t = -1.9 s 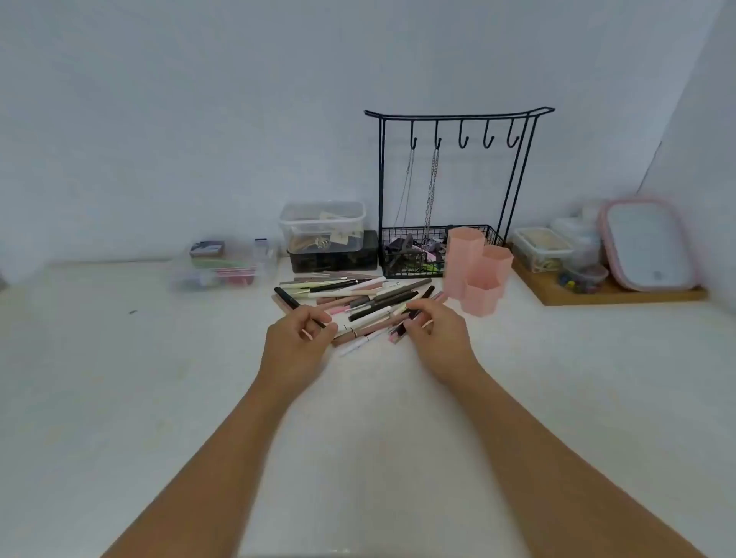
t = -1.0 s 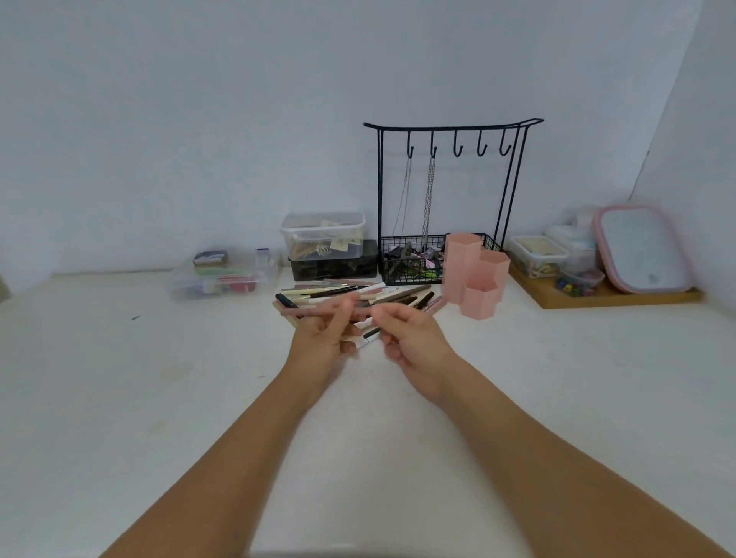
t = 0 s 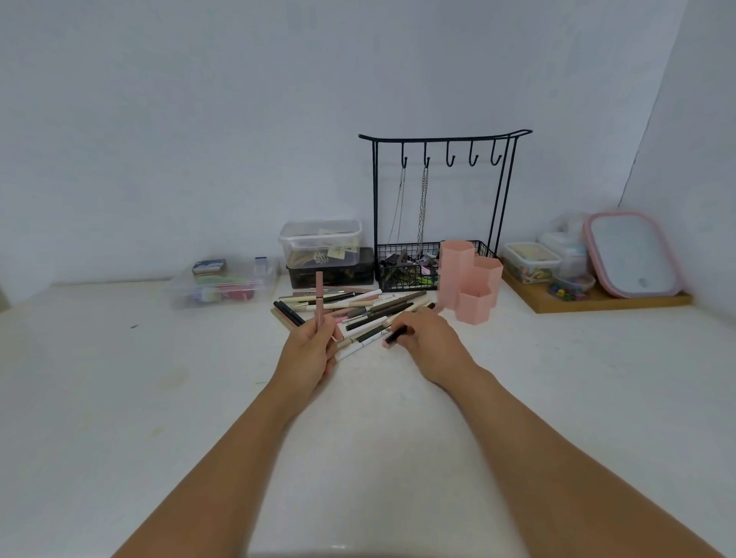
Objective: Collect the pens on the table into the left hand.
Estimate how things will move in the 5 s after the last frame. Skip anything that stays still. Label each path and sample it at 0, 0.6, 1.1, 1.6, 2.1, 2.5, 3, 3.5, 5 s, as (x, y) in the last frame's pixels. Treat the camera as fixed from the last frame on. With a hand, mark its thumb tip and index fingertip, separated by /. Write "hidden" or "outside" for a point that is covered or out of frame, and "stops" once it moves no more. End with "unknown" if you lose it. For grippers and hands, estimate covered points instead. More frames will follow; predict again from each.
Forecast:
bunch of pens: hidden hidden (318, 299) (323, 298) (328, 299) (355, 315) (300, 295) (313, 297) (305, 297)
rose-brown pen: (320, 303) (347, 309) (323, 299) (327, 301) (332, 298) (328, 299) (323, 299) (318, 299) (314, 299)
black pen with lettering: (400, 331) (370, 314) (307, 303) (317, 300) (322, 300) (348, 313) (293, 298) (306, 300) (295, 301)
slim beige pen: hidden hidden (402, 336) (398, 339) (390, 301) (359, 324) (303, 291) hidden hidden
pink pen: hidden hidden (394, 334) (394, 334) (394, 334) (395, 333) (396, 332) (388, 298) (305, 289)
left hand: (330, 319)/(339, 340) (364, 333)/(357, 341) (328, 308)/(326, 340) (338, 312)/(324, 341) (345, 309)/(340, 337) (369, 329)/(357, 354) (328, 311)/(309, 335) (335, 310)/(326, 337) (335, 310)/(322, 340)
right hand: (399, 333)/(391, 327) (376, 302)/(376, 297) (417, 335)/(407, 323) (409, 333)/(399, 329) (398, 280)/(393, 283) (366, 307)/(365, 305) (405, 334)/(393, 327) (399, 302)/(394, 306) (396, 333)/(392, 334)

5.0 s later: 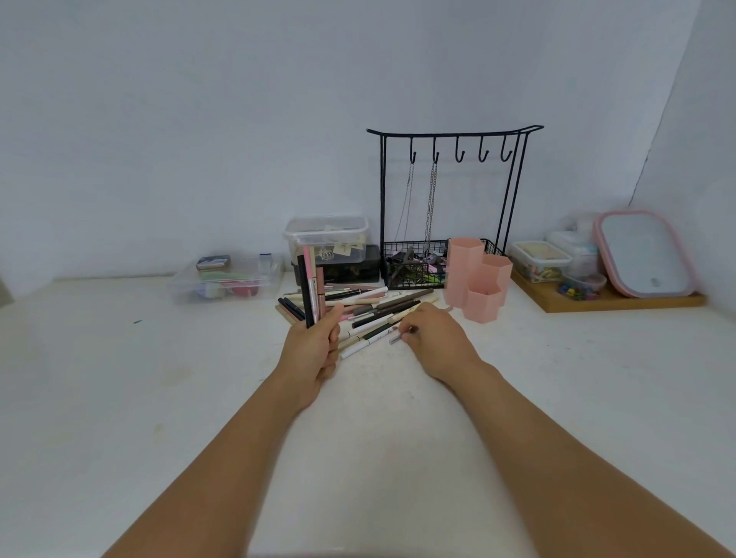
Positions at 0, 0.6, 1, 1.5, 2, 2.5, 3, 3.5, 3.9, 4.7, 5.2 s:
bunch of pens: (312, 292) (334, 296) (359, 307) (325, 294) (306, 290) (311, 289) (340, 296) (339, 296) (333, 294) (308, 292) (317, 291)
rose-brown pen: (321, 295) (342, 298) (339, 296) (336, 294) hidden hidden hidden hidden hidden hidden hidden
black pen with lettering: (306, 292) (326, 296) (353, 307) (317, 293) (300, 291) (304, 290) (333, 298) (333, 299) (326, 295) (303, 293) (309, 293)
pink pen: (312, 284) (335, 288) (366, 299) (325, 284) (310, 282) (313, 281) (344, 286) (344, 288) (336, 286) hidden hidden
lavender-gray pen: (403, 334) (409, 303) (375, 311) (329, 301) (314, 291) (318, 291) (344, 299) hidden hidden hidden hidden
cream pen: hidden hidden hidden (383, 322) (389, 312) (394, 267) (358, 314) (351, 301) (340, 294) (317, 292) (324, 291)
slim white pen: (368, 342) (368, 342) (368, 342) (368, 342) (368, 342) (368, 342) hidden hidden hidden (378, 338) (347, 292)
left hand: (342, 306)/(329, 336) (359, 313)/(344, 337) (393, 335)/(367, 347) (355, 307)/(343, 338) (337, 309)/(326, 325) (336, 302)/(348, 324) (369, 313)/(363, 341) (368, 325)/(352, 337) (359, 314)/(349, 330) (340, 307)/(331, 325) (348, 299)/(338, 327)
right hand: (403, 331)/(399, 331) (410, 268)/(406, 267) (387, 283)/(383, 278) (412, 304)/(406, 284) (405, 321)/(391, 310) (396, 269)/(392, 260) (369, 283)/(367, 271) (360, 286)/(359, 265) (377, 285)/(379, 266) (392, 330)/(389, 333) (345, 313)/(339, 313)

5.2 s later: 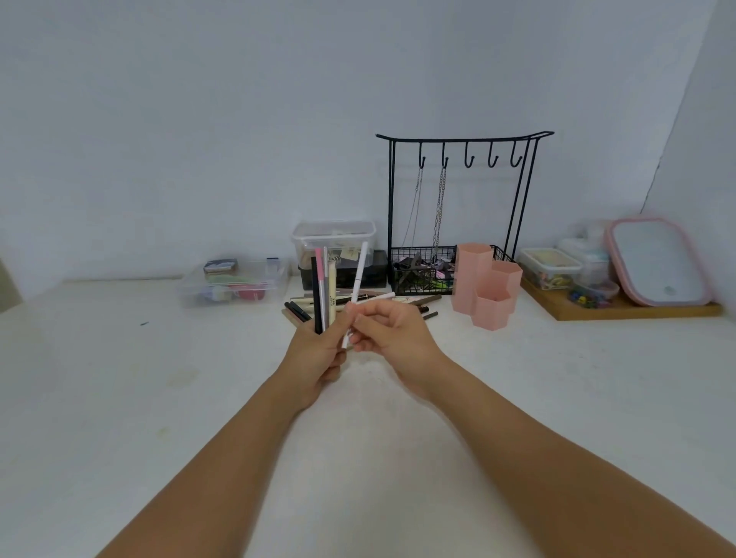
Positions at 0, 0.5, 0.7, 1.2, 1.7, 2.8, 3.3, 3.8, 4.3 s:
bunch of pens: (324, 295) (342, 295) (331, 294) (309, 291) (305, 287) (316, 292) (300, 285) (307, 286) (312, 285)
cream pen: (332, 293) (355, 291) (342, 287) (319, 289) (315, 283) hidden hidden hidden hidden
slim white pen: (357, 293) (350, 290) (338, 300) (311, 288) hidden hidden hidden hidden hidden
dark green pen: (427, 316) (427, 316) (427, 316) (427, 316) (398, 330) (329, 288) (312, 277) (315, 277) (323, 275)
thick white pen: hidden hidden hidden (370, 332) (370, 332) hidden (359, 335) (364, 335) (356, 265)
left hand: (356, 303)/(345, 331) (363, 304)/(362, 338) (354, 297)/(360, 332) (343, 306)/(337, 317) (333, 294)/(323, 319) (351, 308)/(341, 319) (330, 293)/(317, 317) (338, 298)/(317, 324) (342, 293)/(329, 322)
right hand: (352, 317)/(346, 316) (347, 335)/(342, 331) (345, 338)/(344, 330) (419, 329)/(411, 314) (419, 324)/(412, 322) (337, 300)/(338, 311) (372, 336)/(366, 331) (376, 337)/(376, 331) (356, 268)/(355, 264)

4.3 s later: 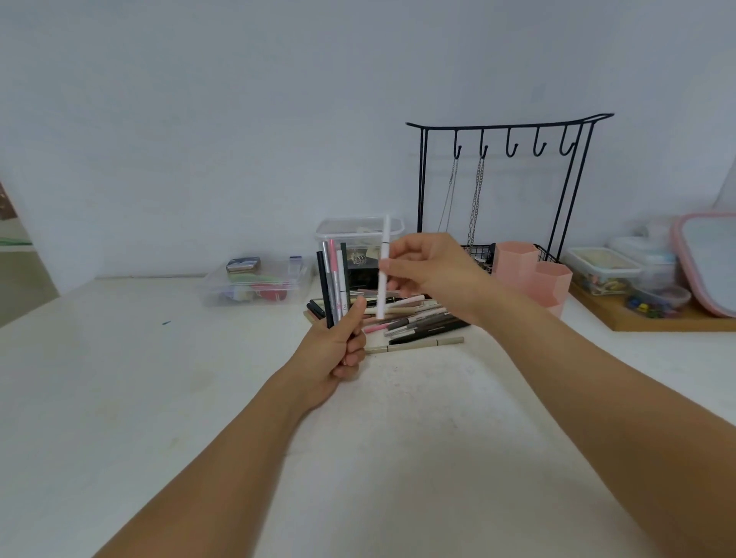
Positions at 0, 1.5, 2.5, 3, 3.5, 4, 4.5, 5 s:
bunch of pens: (335, 288) (325, 290) (340, 298) (327, 290) (323, 292) (334, 296) (343, 302) (349, 298)
thick white pen: (383, 267) (340, 289) hidden hidden (337, 292) (346, 292) (356, 294) hidden
tan pen: (414, 345) (420, 332) (356, 315) (346, 293) hidden hidden hidden hidden
black pen: (423, 334) (423, 334) (423, 334) (423, 334) (423, 338) (391, 288) (372, 299) (369, 301)
left hand: (367, 297)/(353, 328) (359, 297)/(347, 324) (359, 291)/(386, 322) (369, 302)/(351, 319) (355, 305)/(349, 320) (367, 304)/(368, 325) (367, 296)/(377, 332) (378, 303)/(375, 330)
right hand: (383, 270)/(382, 265) (434, 334)/(434, 334) (354, 327)/(362, 328) (426, 331)/(423, 320) (440, 336)/(431, 332) (385, 291)/(379, 295) (366, 317)/(366, 309) (365, 336)/(368, 314)

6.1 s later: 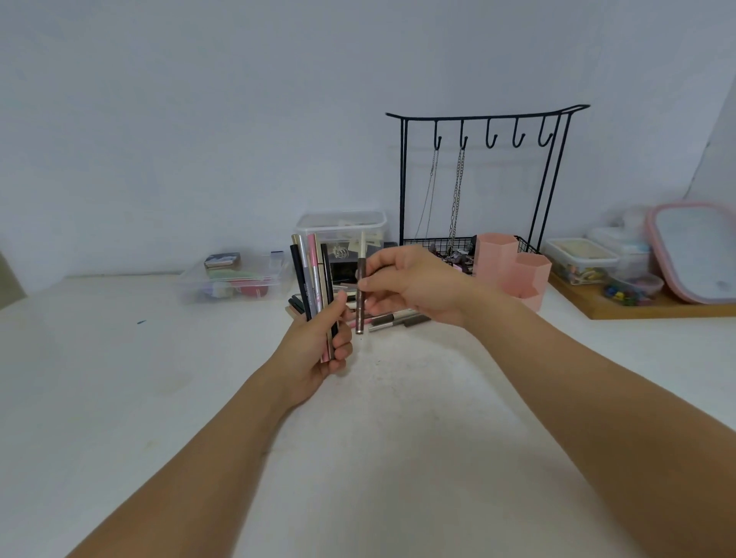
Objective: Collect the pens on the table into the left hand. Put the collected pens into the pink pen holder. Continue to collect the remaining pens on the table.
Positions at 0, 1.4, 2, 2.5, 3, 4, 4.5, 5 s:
bunch of pens: (316, 292) (322, 294) (321, 293) (334, 300) (476, 292) (548, 227) (535, 249) (535, 249)
gray-brown pen: (419, 320) (426, 319) (368, 289) (350, 304) hidden hidden hidden hidden
left hand: (349, 292)/(350, 320) (359, 316)/(349, 322) (359, 299)/(348, 318) (373, 329)/(361, 329) (453, 342)/(438, 315) (471, 306)/(480, 290) (440, 293)/(445, 279) (344, 295)/(349, 284)
right hand: (361, 289)/(360, 283) (439, 323)/(430, 315) (370, 279)/(365, 275) (336, 300)/(336, 288) (435, 275)/(445, 295) (519, 221)/(528, 232) (530, 212)/(570, 212) (384, 299)/(380, 290)

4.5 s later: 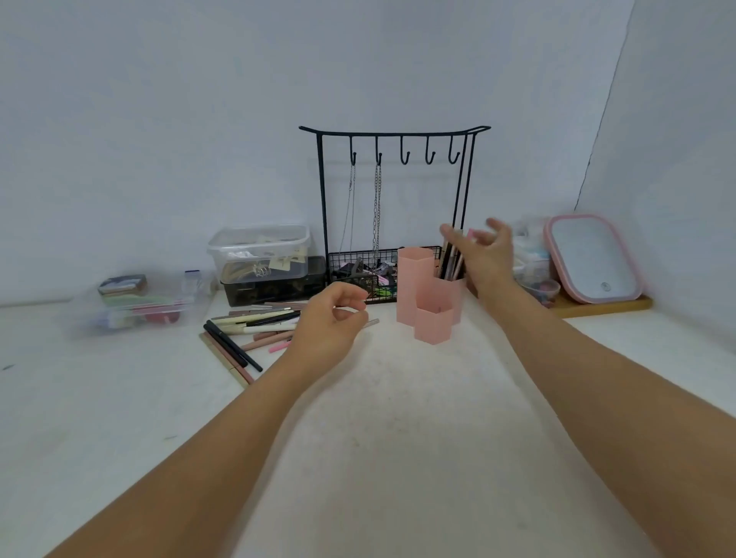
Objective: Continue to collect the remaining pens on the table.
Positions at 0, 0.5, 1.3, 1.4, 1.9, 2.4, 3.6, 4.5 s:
white pen with gold cap: hidden hidden (277, 332) (274, 323) (224, 307) (237, 284) (260, 297) (238, 284)
silver pen: hidden (308, 354) (308, 354) (308, 354) (308, 354) (308, 354) (264, 316) (224, 293)
left hand: (361, 311)/(366, 295) (261, 319)/(266, 306) (249, 351)/(242, 345) (250, 352)/(242, 343) (253, 307)/(270, 318) (240, 298)/(244, 333) (283, 328)/(285, 333) (253, 306)/(237, 340)
right hand: (443, 227)/(480, 225) (305, 320)/(301, 310) (305, 335)/(308, 336) (306, 326)/(310, 329) (281, 332)/(278, 332) (337, 350)/(332, 335) (272, 307)/(272, 313) (330, 340)/(328, 333)

